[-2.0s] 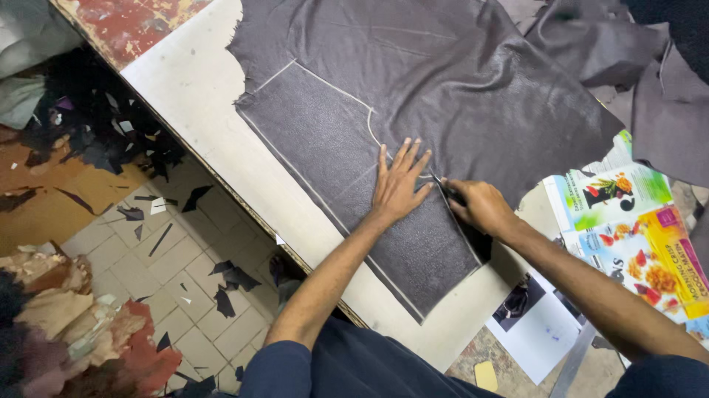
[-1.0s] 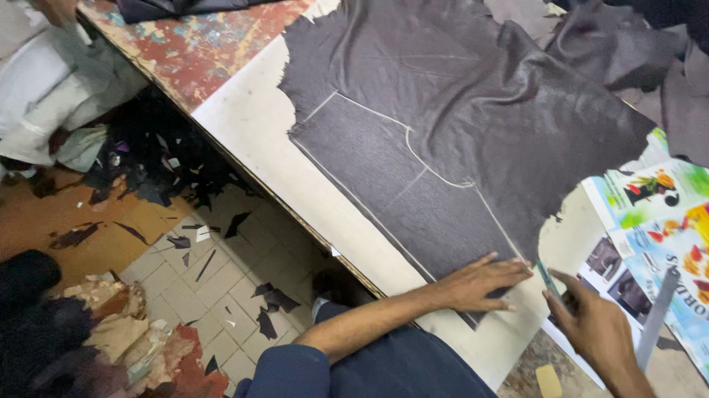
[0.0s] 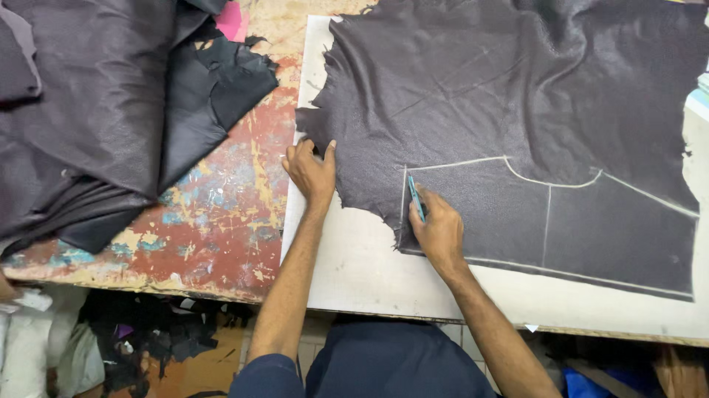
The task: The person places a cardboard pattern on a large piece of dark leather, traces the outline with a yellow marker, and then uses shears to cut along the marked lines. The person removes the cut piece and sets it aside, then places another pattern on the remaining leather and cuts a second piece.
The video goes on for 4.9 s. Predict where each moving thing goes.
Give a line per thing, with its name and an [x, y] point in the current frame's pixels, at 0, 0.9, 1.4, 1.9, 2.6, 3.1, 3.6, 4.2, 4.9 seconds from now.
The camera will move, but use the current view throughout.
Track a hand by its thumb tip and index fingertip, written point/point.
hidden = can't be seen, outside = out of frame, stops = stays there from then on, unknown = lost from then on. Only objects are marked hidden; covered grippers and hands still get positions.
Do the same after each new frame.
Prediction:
teal utility knife: [415, 197] [412, 195] [409, 276] [425, 246] [407, 243] [532, 289] [662, 294] [668, 291] outside
large dark leather hide: [510, 77] [493, 93] [493, 93] [492, 92] [511, 79] [521, 90] stops
chalk-outlined leather panel with curved notch: [547, 227] [547, 227] [547, 227] [547, 227] [540, 234] [547, 261] [551, 258] [562, 263] [673, 268]
left hand: [333, 146]/[318, 147] [401, 179]/[421, 173] [407, 170]/[421, 170] [376, 211]/[377, 208] [395, 169]/[400, 162] [419, 222]/[419, 206] [571, 289]/[568, 249] [511, 262]/[490, 243] outside
right hand: [411, 206]/[417, 184] [407, 203]/[412, 184] [406, 285]/[411, 261] [421, 259]/[429, 236] [415, 257]/[419, 249] [526, 295]/[524, 292] [647, 293]/[648, 299] [654, 299]/[661, 297] [660, 289]/[647, 269]

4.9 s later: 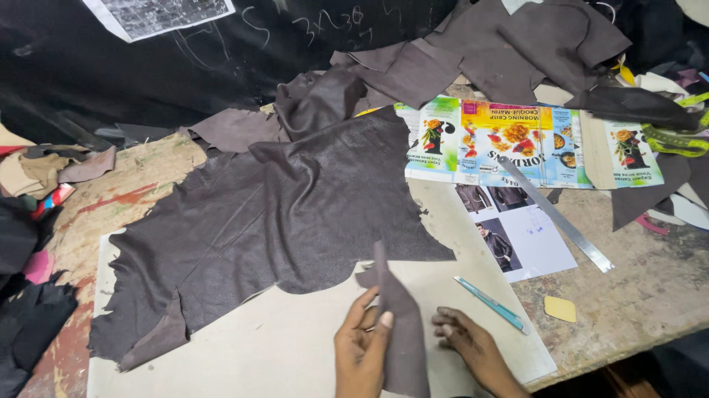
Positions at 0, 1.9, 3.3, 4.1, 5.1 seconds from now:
teal utility knife: [491, 304] [503, 252] [502, 259] stops
large dark leather hide: [277, 216] hidden [280, 289] [285, 294] [265, 300]
right hand: [445, 332]/[440, 313] [500, 274]/[503, 250] [434, 335]/[435, 308] [249, 322]/[278, 275] [371, 258]/[374, 222]

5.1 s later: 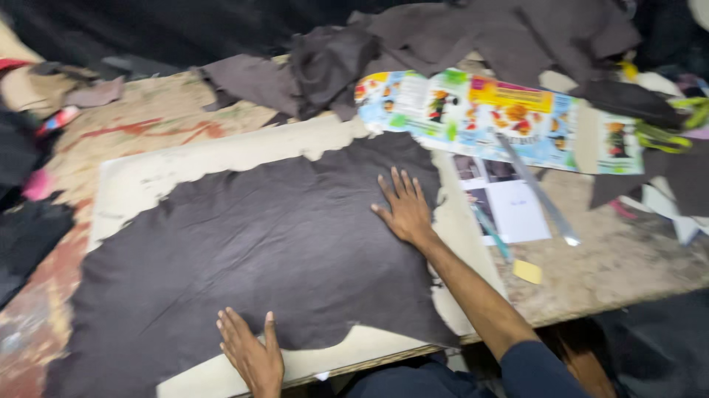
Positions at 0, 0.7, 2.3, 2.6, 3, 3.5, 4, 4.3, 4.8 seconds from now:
long grey-brown leather panel: [654, 177] [654, 177] [429, 281] [451, 290] [442, 303] [435, 325] [408, 305] [405, 322] [316, 272]
short grey-brown leather panel: [626, 102] [626, 102] [605, 78] [523, 126] [389, 202] [370, 221] [397, 178] stops
left hand: [274, 315]/[231, 309] [453, 286]/[448, 267] [491, 270]/[487, 253] [529, 292]/[522, 284] [534, 325]/[521, 333] [541, 358]/[528, 369] [476, 379]/[464, 384] outside [68, 377]/[71, 370]
right hand: [367, 213]/[373, 181] [659, 180]/[668, 164] [628, 108]/[631, 89] unknown

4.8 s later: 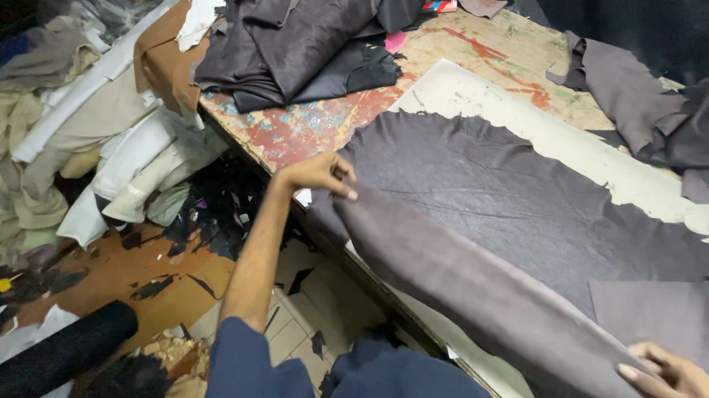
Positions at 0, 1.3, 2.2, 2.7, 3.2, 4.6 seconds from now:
long grey-brown leather panel: [476, 287] [466, 236] [457, 227] [459, 233] [471, 242] [607, 320]
left hand: [353, 200]/[354, 196] [365, 155]/[358, 145] [358, 153]/[355, 146] [356, 142]/[353, 138] [340, 134]/[338, 135] outside
right hand: [607, 359]/[616, 353] [602, 319]/[625, 330] [624, 317]/[636, 320] [625, 314]/[630, 322] [613, 323]/[631, 335] [601, 282]/[627, 269]

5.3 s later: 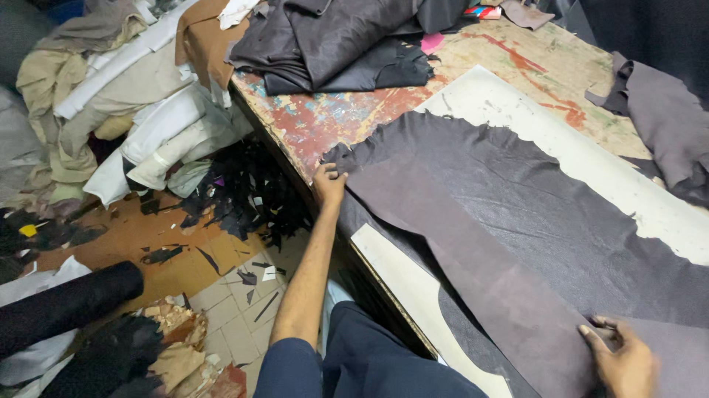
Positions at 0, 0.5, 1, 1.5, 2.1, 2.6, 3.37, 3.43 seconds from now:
long grey-brown leather panel: [476, 271] [477, 262] [588, 252] [573, 246] [555, 243] [566, 246] [580, 244] [580, 242]
short grey-brown leather panel: [676, 354] [676, 354] [676, 354] [676, 354] outside outside stops
left hand: [347, 177]/[334, 168] [365, 174]/[349, 159] [450, 145]/[448, 140] [455, 140]/[448, 131] [451, 150]/[445, 131] [451, 152]/[444, 137] [451, 159]/[446, 153] [451, 159]/[445, 153]
right hand: [584, 329]/[600, 321] [576, 377]/[589, 353] [681, 370]/[707, 350] [683, 363]/outside outside [688, 363]/outside outside outside

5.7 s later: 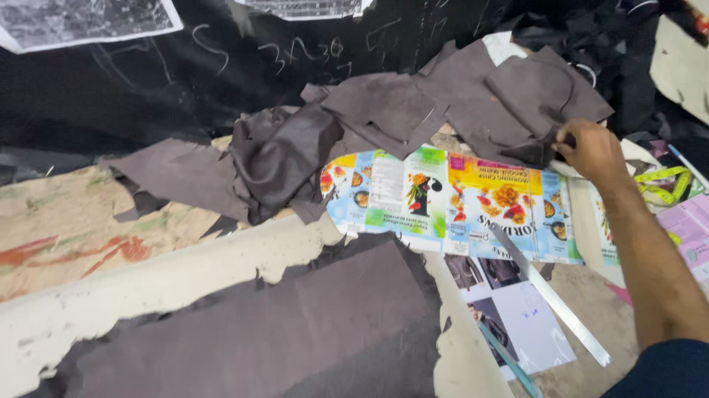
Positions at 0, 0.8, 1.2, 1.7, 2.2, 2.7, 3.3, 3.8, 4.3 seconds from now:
short grey-brown leather panel: [532, 111] outside outside outside outside outside outside outside outside
left hand: [150, 376]/[139, 366] outside outside outside outside outside outside outside outside
right hand: [558, 145]/[568, 136] outside outside outside outside outside outside/[422, 385] outside outside

